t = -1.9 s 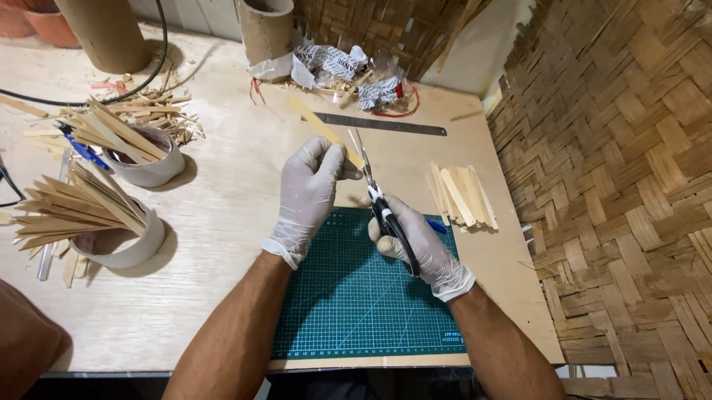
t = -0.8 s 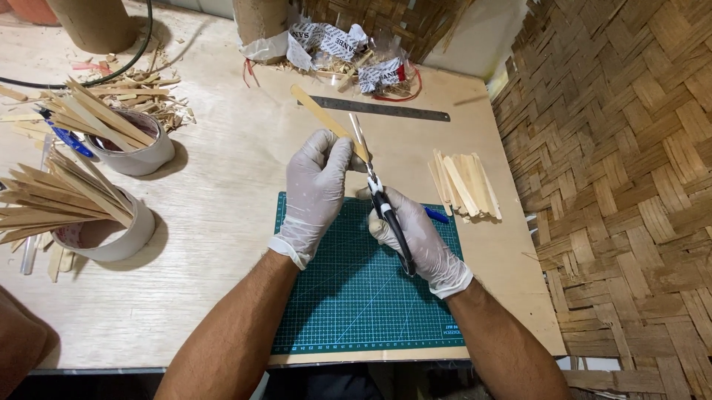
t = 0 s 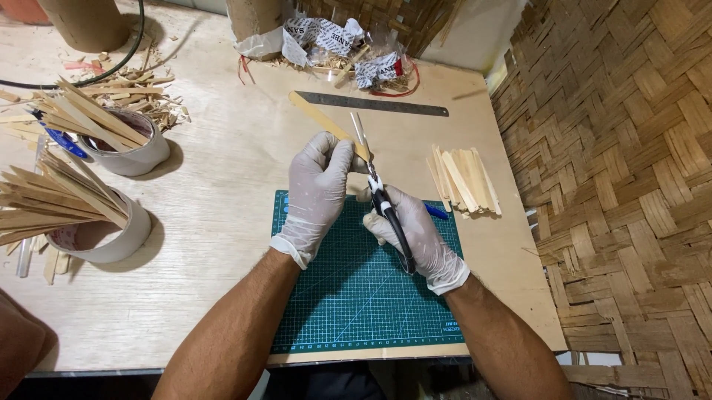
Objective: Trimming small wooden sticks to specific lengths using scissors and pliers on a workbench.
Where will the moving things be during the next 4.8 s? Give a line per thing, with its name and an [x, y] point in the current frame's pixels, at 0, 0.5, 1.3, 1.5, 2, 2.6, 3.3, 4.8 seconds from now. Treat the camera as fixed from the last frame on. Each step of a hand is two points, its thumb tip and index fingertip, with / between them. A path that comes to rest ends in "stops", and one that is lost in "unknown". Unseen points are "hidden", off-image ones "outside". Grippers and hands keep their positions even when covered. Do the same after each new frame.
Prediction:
flat wooden craft stick: [329, 126] [330, 125] [332, 120] [335, 115] [332, 116] [326, 100] [330, 104] [340, 123]
black and white scissors: [378, 193] [379, 194] [381, 190] [382, 188] [375, 195] [376, 205] [379, 199] [380, 215]
left hand: [353, 140]/[356, 157] [359, 141]/[361, 156] [358, 137]/[361, 148] [367, 144]/[362, 123] [365, 151]/[371, 148] [337, 138]/[344, 132] [328, 132]/[359, 138] [356, 152]/[341, 174]
right hand: [362, 216]/[359, 198] [364, 223]/[362, 209] [364, 220]/[362, 205] [375, 223]/[366, 209] [381, 226]/[350, 216] [386, 240]/[362, 241] [387, 219]/[375, 238] [397, 250]/[368, 262]

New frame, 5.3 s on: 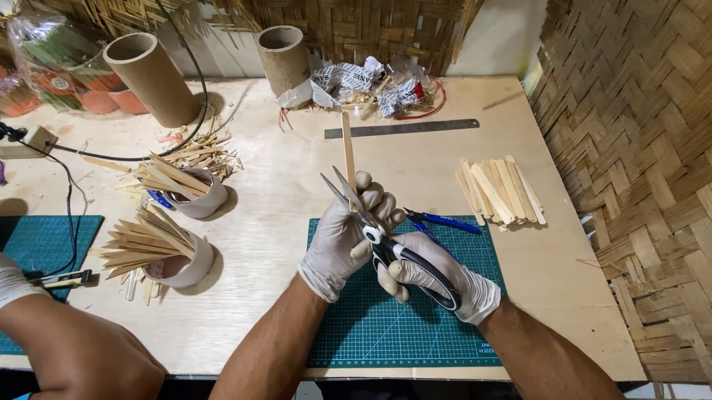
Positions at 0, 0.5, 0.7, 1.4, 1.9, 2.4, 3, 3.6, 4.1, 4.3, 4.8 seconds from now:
flat wooden craft stick: [349, 159] [343, 161] [344, 162] [344, 161] [341, 159] [341, 160] [344, 155] [343, 166] [319, 161] [306, 152] [358, 176]
black and white scissors: [375, 236] [371, 239] [371, 240] [371, 239] [370, 236] [369, 237] [372, 237] [378, 236] [375, 245] [389, 229] [450, 184]
left hand: [363, 182]/[362, 191] [357, 177]/[354, 208] [357, 171]/[353, 210] [357, 177]/[352, 211] [356, 181]/[353, 207] [356, 182]/[354, 203] [356, 179]/[356, 201] [316, 154]/[352, 157] [316, 152]/[329, 148] [311, 149]/[310, 143] [366, 175]/[363, 170]
right hand: [377, 264]/[381, 284] [376, 274]/[371, 276] [372, 274]/[374, 278] [369, 275]/[375, 281] [365, 274]/[374, 271] [367, 273]/[375, 264] [371, 273]/[378, 269] [384, 270]/[373, 260] [382, 282]/[362, 255] [397, 273]/[378, 246] [413, 214]/[427, 178]

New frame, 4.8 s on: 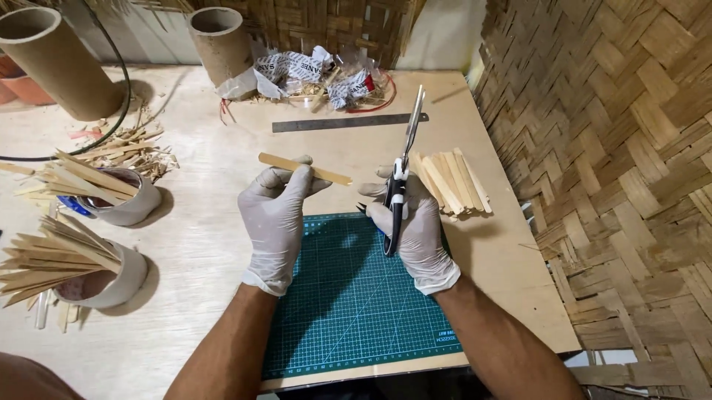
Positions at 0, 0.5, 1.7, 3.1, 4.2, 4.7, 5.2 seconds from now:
flat wooden craft stick: [305, 170] [312, 173] [334, 177] [282, 149] stops
black and white scissors: [399, 176] [392, 180] [398, 170] [347, 212] stops
left hand: [313, 168]/[310, 163] [321, 174]/[317, 167] [367, 197]/[362, 206] [307, 165]/[318, 184] [317, 172]/[327, 188] stops
right hand: [364, 208]/[377, 170] [363, 209]/[373, 172] [366, 200]/[380, 168] [334, 244]/[331, 227] [332, 243]/[339, 214] [335, 242]/[332, 223] [336, 241]/[334, 226]

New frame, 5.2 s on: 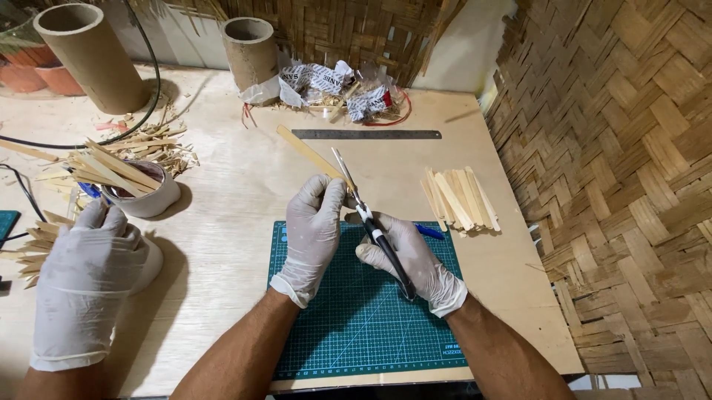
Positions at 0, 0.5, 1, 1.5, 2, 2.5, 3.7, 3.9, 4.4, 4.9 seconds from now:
flat wooden craft stick: [314, 157] [316, 158] [319, 162] [312, 159] [317, 164] [318, 159] [336, 144] [337, 152] [346, 155] [364, 142]
left hand: [341, 178]/[349, 193] [344, 180]/[350, 196] [349, 181]/[356, 195] [342, 180]/[351, 193] [347, 182]/[354, 195] [349, 178]/[357, 192] [352, 184]/[349, 189] stops

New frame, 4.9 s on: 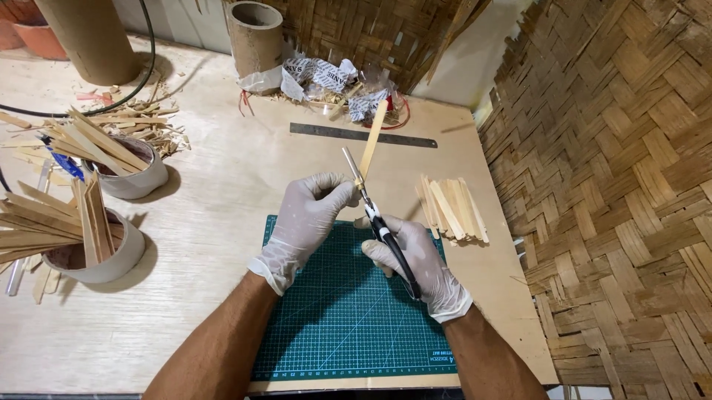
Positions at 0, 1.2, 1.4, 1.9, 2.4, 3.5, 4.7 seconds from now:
flat wooden craft stick: [372, 142] [379, 150] [377, 150] [376, 146] [374, 145] [286, 145] [354, 205]
black and white scissors: [374, 214] [371, 217] [371, 217] [370, 214] [374, 215] [335, 261] [339, 265]
left hand: [360, 187]/[361, 190] [367, 189]/[363, 193] [367, 189]/[364, 192] [365, 188]/[363, 188] [338, 169]/[354, 168] [294, 142]/[298, 138] [375, 200]/[358, 207]
right hand: [362, 248]/[355, 227] [360, 249]/[357, 238] [358, 249]/[355, 238] [357, 246]/[355, 232] [368, 244]/[357, 245] [349, 304]/[345, 239] [388, 210]/[396, 209]

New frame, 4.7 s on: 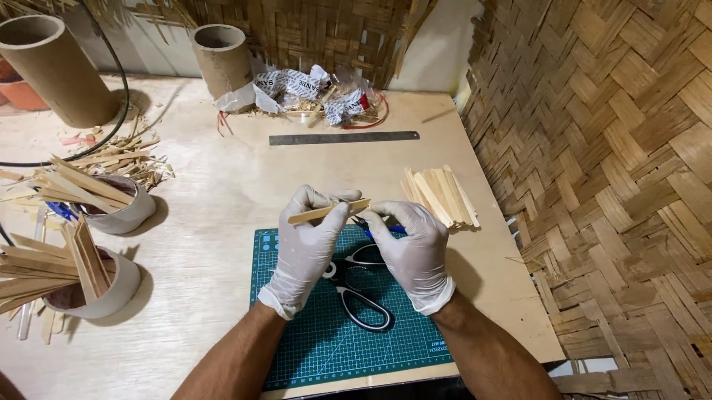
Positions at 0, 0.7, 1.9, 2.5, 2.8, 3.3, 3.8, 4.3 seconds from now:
flat wooden craft stick: [329, 211] [340, 215] [213, 149] [184, 148] [194, 153] [216, 155] [269, 156] [209, 138]
left hand: [349, 203]/[334, 212] [360, 206]/[347, 211] [216, 147]/[226, 140] [186, 142]/[200, 139] [197, 148]/[204, 145] [219, 150]/[223, 144] [286, 165]/[288, 166] [220, 163]/[216, 141]
right hand: [364, 210]/[371, 209] [383, 205]/[379, 210] [289, 311]/[288, 307] [261, 314]/[269, 311] [313, 142]/[314, 135] [353, 33]/[348, 69] [358, 202]/[367, 215] [368, 235]/[373, 227]

